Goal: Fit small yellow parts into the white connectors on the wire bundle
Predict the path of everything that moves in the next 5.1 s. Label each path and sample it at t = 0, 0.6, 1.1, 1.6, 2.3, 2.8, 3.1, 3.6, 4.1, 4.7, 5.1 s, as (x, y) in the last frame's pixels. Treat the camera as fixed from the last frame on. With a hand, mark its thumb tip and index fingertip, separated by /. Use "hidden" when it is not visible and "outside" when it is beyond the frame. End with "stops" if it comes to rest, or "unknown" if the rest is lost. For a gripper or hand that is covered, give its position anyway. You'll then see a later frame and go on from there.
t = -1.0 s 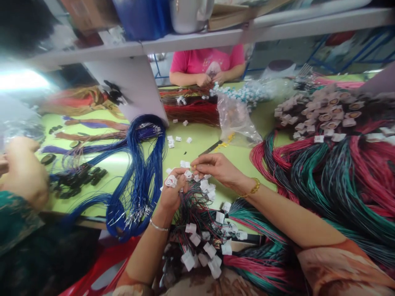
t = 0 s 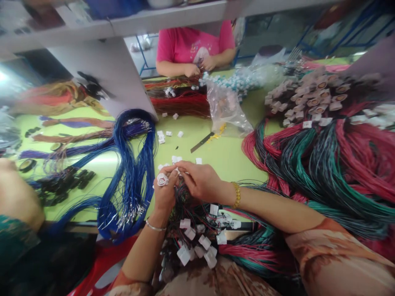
left hand: (177, 171)/(176, 170) (190, 183)/(177, 168) (176, 168)/(181, 165) (183, 172)/(184, 173) (180, 171)/(186, 169) (179, 173)/(178, 173) (178, 172)/(176, 172) (171, 170)/(175, 172) (174, 169)/(183, 175) (169, 172)/(184, 185) (173, 176)/(183, 188)
right hand: (182, 177)/(173, 173) (223, 136)/(219, 137) (220, 138)/(217, 139) (217, 138)/(217, 139) (189, 157)/(188, 157) (186, 169)/(186, 173) (183, 184)/(174, 180) (213, 142)/(209, 142) (207, 138)/(208, 137) (183, 172)/(180, 176) (182, 177)/(183, 178)

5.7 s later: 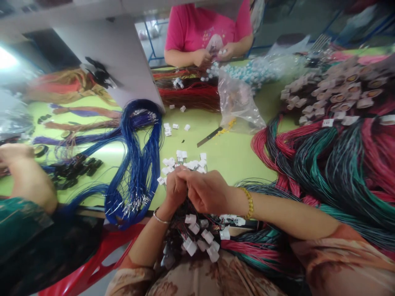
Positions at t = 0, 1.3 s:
left hand: (184, 169)/(184, 184) (185, 184)/(182, 184)
right hand: (189, 187)/(177, 175) (178, 214)/(176, 199)

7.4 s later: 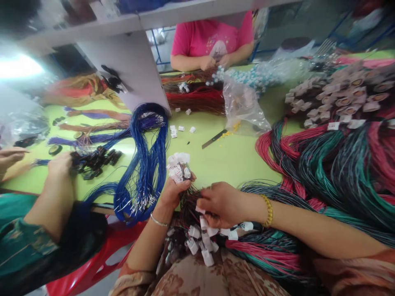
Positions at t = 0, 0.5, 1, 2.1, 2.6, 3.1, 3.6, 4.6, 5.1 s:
wire bundle with white connectors: (190, 206) (199, 200) (200, 198) stops
left hand: (192, 183)/(191, 175) (206, 172)/(198, 170) (201, 171)/(200, 174) (198, 169)/(191, 155) (200, 170)/(193, 161) (199, 169)/(192, 159) (200, 170)/(193, 163) (194, 170)/(186, 159) (193, 164)/(187, 164)
right hand: (205, 213)/(202, 208) (213, 191)/(207, 185) (219, 140)/(218, 139) (203, 162)/(199, 165) (204, 161)/(202, 164) (204, 160)/(201, 164) (205, 162)/(205, 165) (217, 143)/(213, 143) (222, 137)/(222, 138)

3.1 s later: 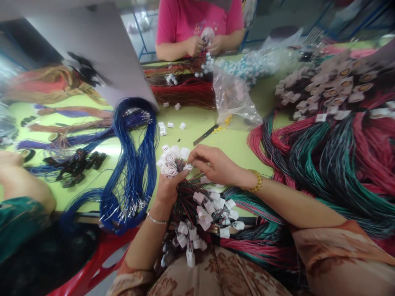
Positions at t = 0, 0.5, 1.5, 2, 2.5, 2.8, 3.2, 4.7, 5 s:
left hand: (190, 171)/(182, 160) (191, 171)/(183, 164) (185, 172)/(176, 160) (183, 165)/(177, 166) (179, 163)/(174, 161) (180, 165)/(176, 161) (179, 163)/(176, 164) (179, 163)/(172, 160) (189, 170)/(181, 169)
right hand: (194, 161)/(191, 165) (196, 163)/(196, 166) (208, 140)/(204, 140) (213, 133)/(213, 134) (189, 154)/(190, 151) (184, 160)/(185, 160) (188, 162)/(184, 167) (192, 153)/(187, 152) (223, 131)/(219, 132)

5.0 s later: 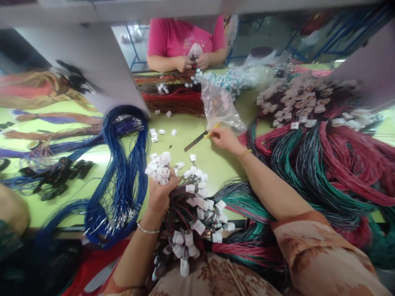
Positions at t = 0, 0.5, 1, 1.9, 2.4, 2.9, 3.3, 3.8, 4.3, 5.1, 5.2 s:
small yellow part: hidden (205, 138) (175, 164) hidden hidden hidden hidden hidden hidden hidden hidden
small yellow part: hidden hidden hidden hidden hidden hidden (192, 146) (178, 164) hidden hidden hidden
left hand: (180, 176)/(172, 176) (169, 170)/(171, 171) (170, 170)/(168, 174) (171, 170)/(165, 174) (169, 169)/(164, 168) (167, 169)/(171, 173) (178, 175)/(174, 173) (182, 181)/(180, 169) (179, 178)/(174, 171) stops
right hand: (213, 138)/(208, 139) (205, 138)/(207, 138) (179, 166)/(176, 167) (175, 178)/(168, 175) (205, 140)/(200, 141) (206, 137)/(207, 140) (192, 144)/(194, 144) (177, 166)/(179, 165) (179, 171)/(177, 176) (182, 174)/(184, 178) (182, 175)/(182, 178)

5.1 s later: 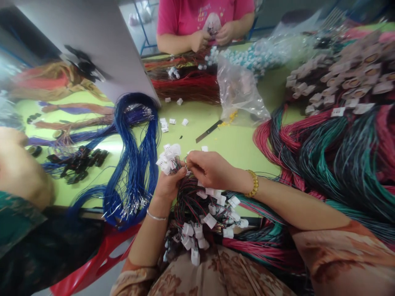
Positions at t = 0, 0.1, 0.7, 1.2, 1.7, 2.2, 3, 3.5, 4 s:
left hand: (187, 169)/(182, 165) (188, 169)/(183, 164) (186, 163)/(177, 162) (187, 172)/(177, 164) (187, 165)/(181, 164) (181, 161)/(180, 164) (181, 162)/(177, 169) (181, 162)/(173, 167) (181, 159)/(171, 168)
right hand: (192, 167)/(195, 171) (193, 168)/(193, 172) (185, 175)/(179, 171) (213, 134)/(209, 136) (221, 125)/(220, 127) (196, 139)/(201, 142) (191, 158)/(188, 162) (188, 165)/(181, 165) (180, 167)/(178, 166)

